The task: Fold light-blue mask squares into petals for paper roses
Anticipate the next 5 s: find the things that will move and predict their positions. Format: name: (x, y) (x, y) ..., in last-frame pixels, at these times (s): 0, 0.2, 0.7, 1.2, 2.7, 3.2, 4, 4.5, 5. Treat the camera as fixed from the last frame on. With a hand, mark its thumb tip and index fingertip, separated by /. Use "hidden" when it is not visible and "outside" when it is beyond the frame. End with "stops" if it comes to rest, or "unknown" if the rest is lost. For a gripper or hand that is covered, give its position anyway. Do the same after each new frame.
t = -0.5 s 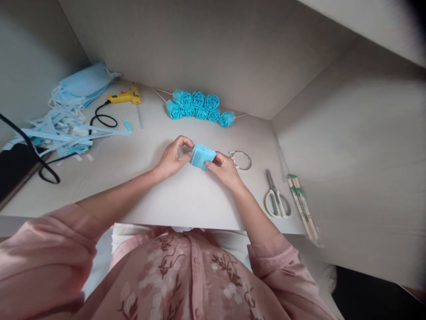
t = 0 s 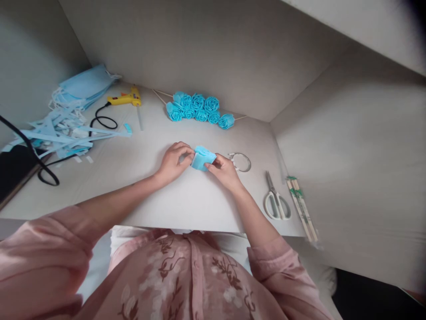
stack of light-blue mask squares: (203, 159) (204, 159) (203, 159) (203, 159) (201, 161) (202, 161) (203, 161) (202, 162) (210, 154)
left hand: (192, 154)/(194, 158) (195, 159)/(194, 158) (195, 157)/(192, 161) (193, 157)/(191, 160) (194, 160)/(194, 160) (191, 166)/(194, 161) (194, 161)/(191, 161) (196, 162)/(190, 161) (200, 155)/(198, 163)
right hand: (206, 165)/(208, 164) (206, 165)/(207, 164) (205, 165)/(206, 162) (206, 164)/(206, 163) (203, 165)/(205, 161) (206, 164)/(207, 162) (205, 165)/(208, 166) (204, 164)/(209, 166) (214, 157)/(215, 158)

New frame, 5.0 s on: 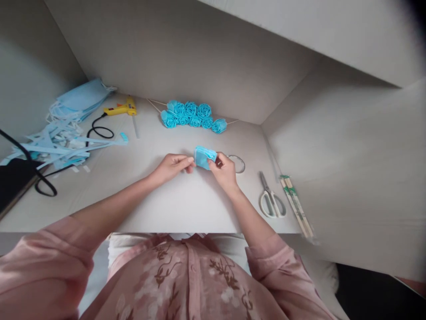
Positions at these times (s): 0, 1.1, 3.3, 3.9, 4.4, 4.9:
stack of light-blue mask squares: (205, 157) (197, 169) (202, 176) stops
pile of light-blue mask offcuts: (55, 146) (55, 146) (62, 146) (62, 143) stops
left hand: (195, 159)/(194, 167) (197, 167)/(195, 161) (135, 155)/(134, 145) unknown
right hand: (209, 160)/(210, 161) (204, 162)/(206, 146) unknown

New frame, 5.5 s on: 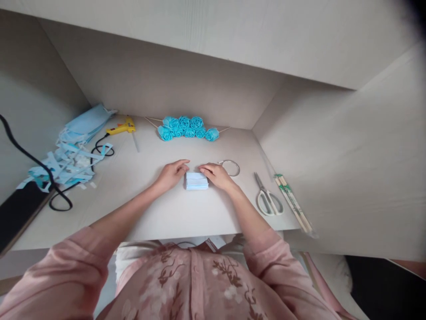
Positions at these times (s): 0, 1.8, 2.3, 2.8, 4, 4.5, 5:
single light-blue mask square: hidden (202, 168) (201, 168) (205, 163) (196, 162) (196, 163) (197, 159)
right hand: (202, 169)/(197, 170) (208, 169)/(204, 165) (206, 168)/(203, 160) (207, 164)/(209, 149) (204, 167)/(202, 166) (205, 166)/(205, 164) (205, 166)/(205, 155)

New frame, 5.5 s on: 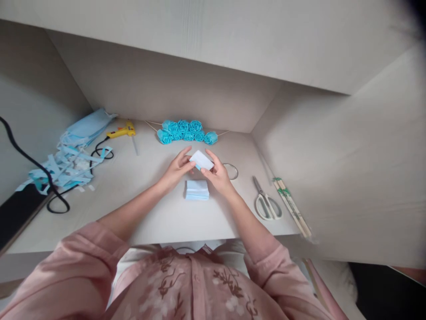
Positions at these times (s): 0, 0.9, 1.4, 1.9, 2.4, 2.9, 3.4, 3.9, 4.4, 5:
left hand: (197, 164)/(196, 150) (197, 164)/(196, 170) (196, 163)/(194, 171) (199, 166)/(195, 174) (199, 166)/(197, 173) (197, 165)/(196, 171) (200, 169)/(194, 177) (201, 171)/(198, 174) (200, 167)/(196, 171) (200, 168)/(195, 171)
right hand: (201, 169)/(205, 151) (201, 173)/(195, 173) (199, 172)/(196, 172) (202, 168)/(200, 169) (203, 168)/(203, 169) (201, 173)/(195, 169) (201, 169)/(202, 169) (201, 168)/(204, 154) stops

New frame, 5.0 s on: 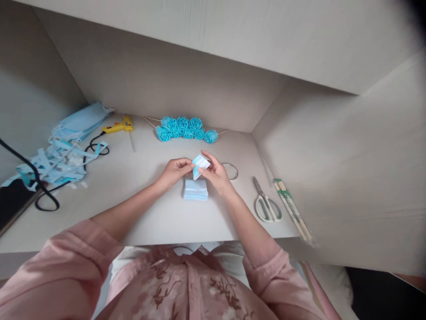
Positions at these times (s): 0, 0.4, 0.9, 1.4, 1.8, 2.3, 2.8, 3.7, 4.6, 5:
single light-blue mask square: (200, 164) (201, 165) (198, 159) (196, 155) (196, 156) (195, 159) (194, 159) (198, 160) (200, 163) (200, 165)
left hand: (199, 166)/(194, 170) (198, 165)/(196, 170) (194, 160)/(191, 165) (194, 160)/(196, 164) (192, 158)/(195, 165) (195, 162)/(196, 167) (195, 162)/(193, 166) (200, 167)/(198, 170) (197, 164)/(196, 167) (197, 164)/(196, 169)
right hand: (198, 169)/(200, 152) (199, 169)/(201, 152) (206, 162)/(209, 150) (195, 170)/(199, 160) (202, 168)/(198, 167) (201, 170)/(195, 163) (196, 170)/(194, 171) (202, 165)/(206, 152) (198, 168)/(200, 155) (200, 165)/(200, 158)

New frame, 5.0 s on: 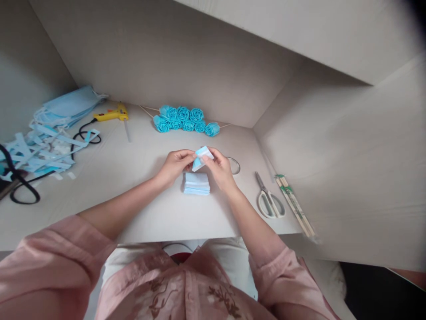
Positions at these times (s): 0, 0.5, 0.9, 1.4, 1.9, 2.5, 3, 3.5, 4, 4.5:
single light-blue mask square: (202, 156) (199, 163) (196, 163) (200, 159) (199, 153) (201, 149) (189, 149) (194, 149) (197, 151) (200, 152)
left hand: (200, 155)/(198, 161) (200, 158)/(197, 164) (197, 156)/(197, 160) (198, 156)/(198, 161) (197, 152)/(197, 156) (195, 147)/(198, 156) (195, 151)/(196, 148) (197, 156)/(199, 154) (201, 161)/(203, 154) (199, 158)/(197, 144)
right hand: (203, 157)/(202, 149) (204, 158)/(203, 155) (203, 161)/(199, 160) (203, 156)/(203, 146) (197, 161)/(201, 158) (203, 159)/(201, 159) (199, 163)/(193, 155) (200, 161)/(196, 162) (203, 157)/(201, 157) (202, 157)/(205, 143)

